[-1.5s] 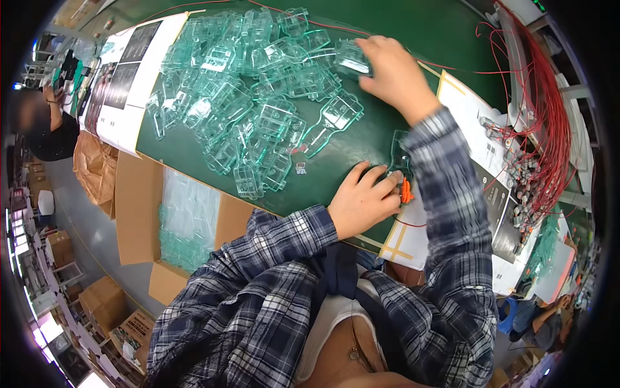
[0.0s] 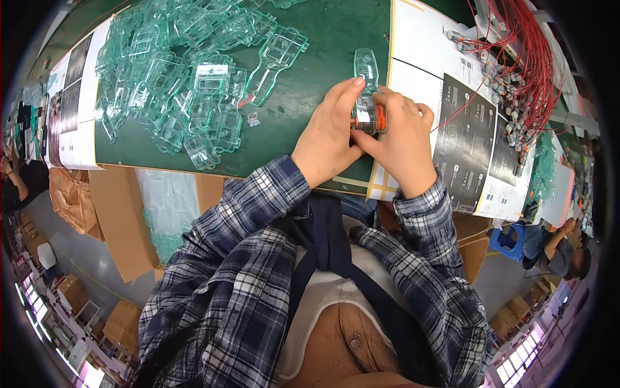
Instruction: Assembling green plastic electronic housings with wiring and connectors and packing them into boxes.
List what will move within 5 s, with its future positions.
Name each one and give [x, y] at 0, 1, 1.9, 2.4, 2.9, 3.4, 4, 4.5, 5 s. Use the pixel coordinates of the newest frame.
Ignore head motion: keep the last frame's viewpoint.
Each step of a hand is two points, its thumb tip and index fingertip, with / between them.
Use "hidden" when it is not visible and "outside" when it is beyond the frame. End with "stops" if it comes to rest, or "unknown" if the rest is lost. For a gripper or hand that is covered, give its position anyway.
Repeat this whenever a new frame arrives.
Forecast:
green housing base with orange gears: [366, 101] outside hidden hidden hidden hidden hidden hidden hidden
clear green housing cover: [365, 97] outside hidden hidden hidden hidden hidden hidden hidden
small motor with red wire: [364, 109] outside hidden hidden hidden hidden hidden hidden hidden
small stack of green housing shells: hidden hidden hidden hidden [159, 217] [159, 206] [156, 206] [161, 207] [179, 209]
left hand: [356, 135]/[359, 79] outside outside [106, 130]/[97, 110] [181, 241]/[185, 240] [172, 202]/[159, 209] [169, 207]/[153, 205] [170, 202]/[157, 203] [223, 181]/[187, 166]
right hand: [358, 131]/[377, 98] [396, 56]/[392, 43] [461, 67]/[468, 57] [403, 112]/[409, 96] [456, 61]/[460, 59] [517, 63]/[522, 64] [543, 85]/[549, 84] [551, 84]/[555, 80] [359, 30]/outside

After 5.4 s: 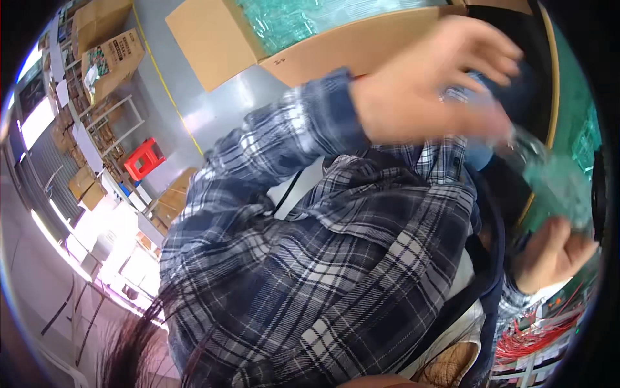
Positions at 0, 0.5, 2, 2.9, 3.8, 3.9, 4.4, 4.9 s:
small stack of green housing shells: [552, 177] [535, 218] [552, 214] hidden hidden hidden hidden hidden
bunch of green housing shells: [290, 31] [290, 31] [290, 31] [290, 31] outside outside [274, 1] [278, 4]
left hand: [480, 103]/[490, 70] [326, 130]/[336, 139] [287, 101]/[288, 86] [274, 21]/[266, 9] [295, 22]/[288, 7] [298, 23]/[293, 8] [290, 28]/[286, 10] [293, 29]/[289, 10]
right hand: [560, 225]/[586, 191] [562, 260]/[571, 220] [514, 180]/[539, 155] [526, 184]/[538, 179] [525, 192]/[540, 190] [524, 200]/[539, 198] [528, 212]/[542, 210] [527, 214]/[542, 212]

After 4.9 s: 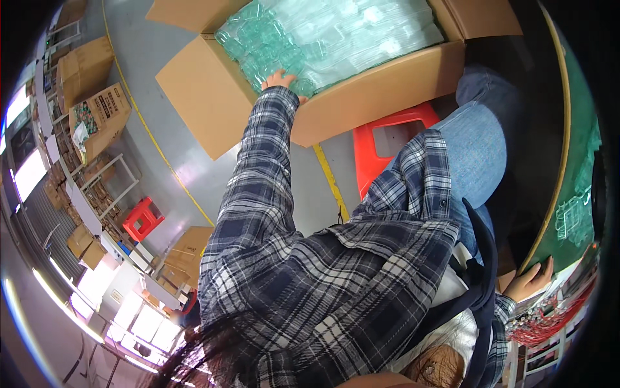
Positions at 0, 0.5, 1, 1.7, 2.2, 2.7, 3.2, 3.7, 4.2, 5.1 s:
small motor with red wire: [552, 269] [552, 269] [552, 269] [552, 269] [552, 270] [551, 294] [545, 279] [543, 275] stops
green housing base with orange gears: hidden hidden hidden hidden [583, 258] [547, 284] [544, 285] [546, 281] stops
bunch of green housing shells: [293, 81] [281, 80] [514, 46] [586, 222] hidden hidden hidden hidden hidden hidden
left hand: [303, 102]/[293, 77] [291, 96]/[282, 73] [507, 117]/[526, 23] unknown
right hand: [540, 264]/[551, 257] [532, 256]/[545, 248] [528, 249]/[543, 246] [526, 280]/[537, 271] [547, 271]/[554, 270] [547, 296]/[550, 292] [542, 281]/[546, 279] [541, 280]/[543, 277] [518, 287]/[516, 286] [521, 281]/[523, 286]

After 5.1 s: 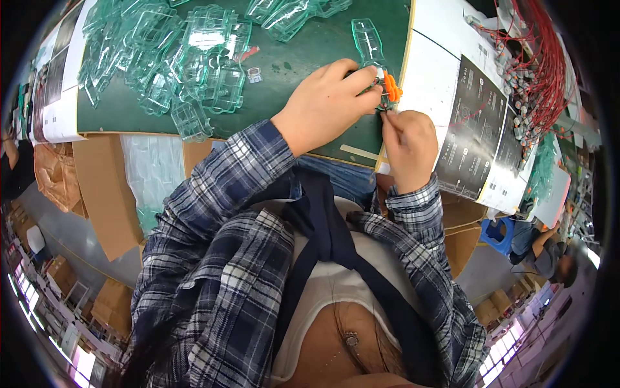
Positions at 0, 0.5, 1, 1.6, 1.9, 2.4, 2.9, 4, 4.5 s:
green housing base with orange gears: [376, 70] [383, 64] [380, 65] [377, 67] [382, 69] [380, 65] [378, 61] hidden outside
clear green housing cover: [191, 117] [191, 117] [208, 94] [421, 75] [422, 74] [422, 64] [374, 54] hidden outside
left hand: [365, 111]/[376, 90] [404, 107]/[399, 91] [398, 107]/[394, 92] [382, 107]/[388, 70] [375, 112]/[372, 43] [377, 110]/[368, 40] [376, 112]/[351, 25] unknown
right hand: [384, 118]/[391, 116] [240, 148]/[208, 106] [214, 138]/[185, 117] [411, 105]/[424, 69] [401, 96]/[428, 64] [404, 93]/[430, 60] [356, 91]/[382, 59] outside [432, 3]/outside

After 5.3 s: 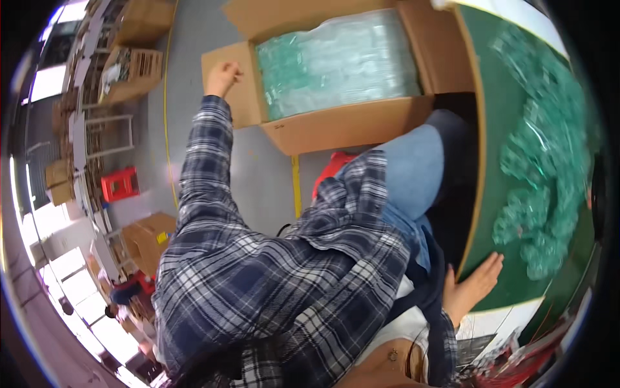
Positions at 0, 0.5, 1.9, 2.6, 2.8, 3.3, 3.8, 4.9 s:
bunch of green housing shells: [286, 76] [285, 82] [287, 82] [286, 78] [286, 83] [288, 71] [286, 71] [299, 32]
left hand: [237, 63]/[238, 66] [310, 92]/[310, 77] [301, 97]/[293, 81] [295, 98]/[292, 75] [295, 101]/[289, 82] [296, 88]/[292, 69] [291, 94]/[294, 73] [312, 44]/[297, 25]
right hand: [455, 268]/[498, 251] [468, 279]/[504, 252] [477, 289]/[510, 270] unknown

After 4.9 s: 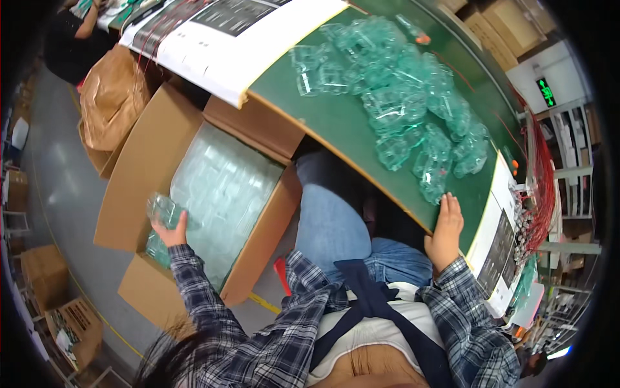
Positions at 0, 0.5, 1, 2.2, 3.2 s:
bunch of green housing shells: [166, 211] [463, 75] [463, 88] hidden hidden
bunch of green housing shells: hidden hidden hidden [167, 222] [177, 233]
left hand: [183, 213]/[160, 207] [474, 101]/[445, 63] [463, 87]/[468, 59] [165, 223]/[153, 221] [200, 246]/[180, 234]

